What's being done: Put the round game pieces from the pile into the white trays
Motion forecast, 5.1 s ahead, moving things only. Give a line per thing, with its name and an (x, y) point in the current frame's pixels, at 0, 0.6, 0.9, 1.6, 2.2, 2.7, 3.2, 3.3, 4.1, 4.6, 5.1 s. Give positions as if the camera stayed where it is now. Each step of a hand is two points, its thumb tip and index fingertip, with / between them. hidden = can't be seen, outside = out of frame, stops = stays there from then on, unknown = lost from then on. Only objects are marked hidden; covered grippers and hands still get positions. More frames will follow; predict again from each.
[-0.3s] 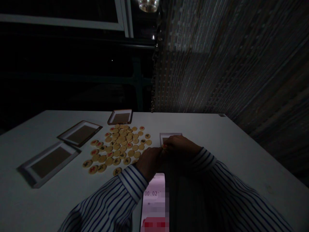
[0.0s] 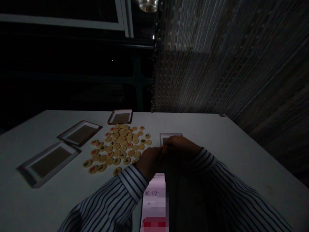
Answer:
left hand: (166, 152)/(166, 155) (166, 152)/(165, 156) (166, 152)/(165, 156) (166, 152)/(165, 155) (166, 152)/(166, 155) (166, 152)/(166, 156) (166, 153)/(166, 154) (165, 154)/(166, 153) (134, 140)/(133, 138) (98, 163)/(97, 161) (97, 166)/(98, 164)
right hand: (167, 149)/(167, 150) (167, 148)/(167, 150) (167, 148)/(167, 150) (167, 149)/(167, 150) (167, 149)/(167, 150) (166, 150)/(166, 150) (167, 149)/(165, 149) (167, 147)/(165, 147) (174, 135)/(168, 132) (171, 141)/(163, 138) (163, 146)/(157, 143)

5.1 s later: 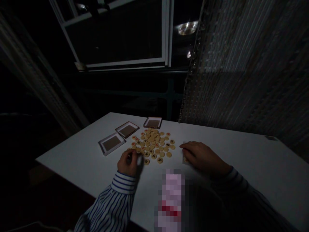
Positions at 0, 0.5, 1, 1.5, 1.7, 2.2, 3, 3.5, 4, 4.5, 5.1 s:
round wooden game piece with red character: hidden hidden hidden (156, 145) (157, 145) (157, 146) (158, 142) (159, 138) (166, 141) (179, 142) (188, 152)
left hand: (136, 152)/(136, 151) (151, 136)/(150, 134) (156, 144)/(156, 142) (156, 147)/(157, 143) (156, 147)/(157, 144) (157, 147)/(158, 144) (158, 143)/(158, 140) (158, 140)/(159, 136) (166, 143)/(167, 138) (179, 144)/(180, 139) (188, 152)/(188, 151)
right hand: (185, 150)/(179, 147) (186, 146)/(182, 144) (171, 140)/(168, 140) (172, 142)/(169, 140) (172, 143)/(169, 140) (171, 143)/(168, 141) (171, 143)/(169, 140) (173, 143)/(170, 140) (185, 148)/(181, 145) (195, 152)/(191, 149) (195, 156)/(191, 151)

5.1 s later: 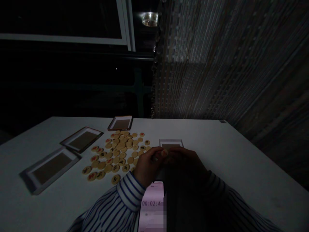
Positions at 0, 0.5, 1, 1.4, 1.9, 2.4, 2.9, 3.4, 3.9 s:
round wooden game piece with red character: (165, 153) (165, 155) (166, 155) (165, 155) (168, 144) (169, 149) (169, 153) stops
left hand: (165, 154)/(165, 151) (168, 155)/(166, 153) (165, 153)/(165, 151) (163, 152)/(165, 151) (159, 153)/(162, 151) (159, 156)/(163, 155) stops
right hand: (172, 156)/(169, 151) (171, 158)/(168, 155) (170, 157)/(164, 154) (167, 157)/(162, 156) (171, 149)/(167, 143) (171, 151)/(169, 149) (171, 154)/(172, 155) (171, 155)/(171, 156) (170, 155)/(173, 158)

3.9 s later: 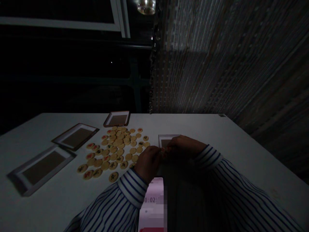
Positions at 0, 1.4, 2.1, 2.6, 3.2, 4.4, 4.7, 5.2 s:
left hand: (160, 154)/(164, 151) (161, 154)/(164, 151) (160, 153)/(163, 150) (157, 150)/(159, 149) (152, 147)/(154, 145) (98, 147)/(99, 147) (105, 156)/(105, 151) (108, 158)/(105, 158)
right hand: (170, 151)/(172, 153) (170, 151)/(173, 154) (174, 141)/(171, 142) (170, 139)/(168, 140) (169, 136)/(165, 134) (118, 136)/(116, 135) (115, 143)/(111, 142) (116, 150)/(112, 148)

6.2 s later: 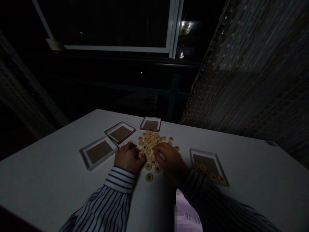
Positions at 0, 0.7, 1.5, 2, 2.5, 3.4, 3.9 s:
round wooden game piece with red character: (141, 154) (145, 149) (166, 152) (182, 154) (193, 156) (202, 167) (202, 167)
left hand: (143, 154)/(140, 154) (147, 150)/(144, 146) (169, 154)/(165, 149) (184, 158)/(180, 151) (196, 159)/(192, 153) (203, 170)/(200, 165) (203, 172)/(202, 167)

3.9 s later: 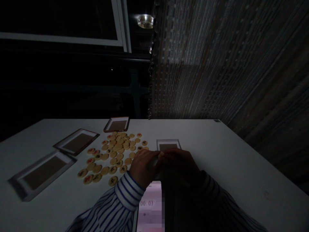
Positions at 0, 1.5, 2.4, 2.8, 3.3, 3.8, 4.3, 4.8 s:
round wooden game piece with red character: (161, 155) (161, 156) (160, 156) (161, 157) (161, 156) (161, 155) (170, 146) (171, 142)
left hand: (161, 159)/(161, 154) (159, 155)/(160, 155) (162, 158)/(161, 155) (159, 155)/(161, 155) (159, 154)/(160, 153) (160, 154)/(161, 152) (155, 151)/(156, 150) (154, 152)/(155, 150)
right hand: (166, 156)/(163, 155) (166, 156)/(163, 153) (165, 158)/(161, 156) (164, 157)/(162, 155) (163, 159)/(158, 154) (162, 157)/(159, 156) (172, 151)/(169, 144) (174, 147)/(169, 139)

